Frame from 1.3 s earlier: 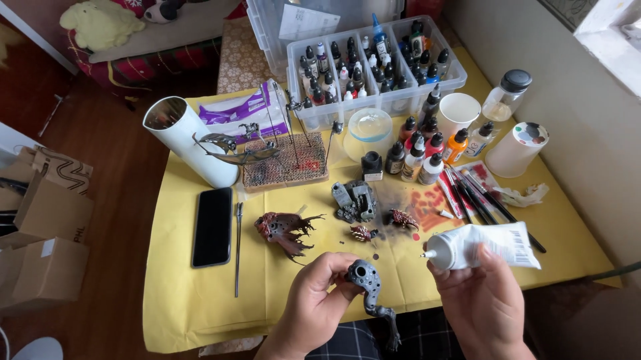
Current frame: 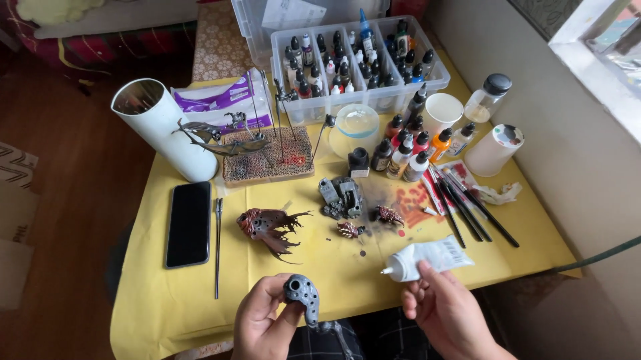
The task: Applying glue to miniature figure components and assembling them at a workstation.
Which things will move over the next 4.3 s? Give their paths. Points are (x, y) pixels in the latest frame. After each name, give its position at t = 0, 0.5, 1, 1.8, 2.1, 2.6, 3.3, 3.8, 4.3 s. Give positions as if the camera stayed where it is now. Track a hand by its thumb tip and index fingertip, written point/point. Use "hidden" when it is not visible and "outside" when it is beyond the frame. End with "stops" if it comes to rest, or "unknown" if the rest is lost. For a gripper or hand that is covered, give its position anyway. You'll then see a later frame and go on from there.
dark gray miniature legs piece: (309, 300) (319, 289) (335, 296) (381, 295) (366, 292) (359, 283) (325, 293) (328, 290) (329, 288)
red miniature torso with tattered cape: (268, 227) (268, 227) (268, 227) (272, 225) (277, 228) (283, 247) (301, 280) (306, 282) (306, 281)
left hand: (304, 301)/(302, 288) (306, 294)/(300, 276) (326, 303)/(319, 302) (252, 229)/(243, 207) (259, 233)/(249, 208) (269, 253)/(264, 230) (287, 283)/(287, 262) (296, 289)/(295, 266) (298, 286)/(297, 264)
right hand: (421, 263)/(415, 273) (441, 280)/(420, 269) (352, 316)/(356, 294) (386, 296)/(389, 293) (381, 296)/(379, 286) (373, 288)/(373, 281) (354, 287)/(356, 283) (351, 286)/(353, 281) (351, 284)/(346, 273)

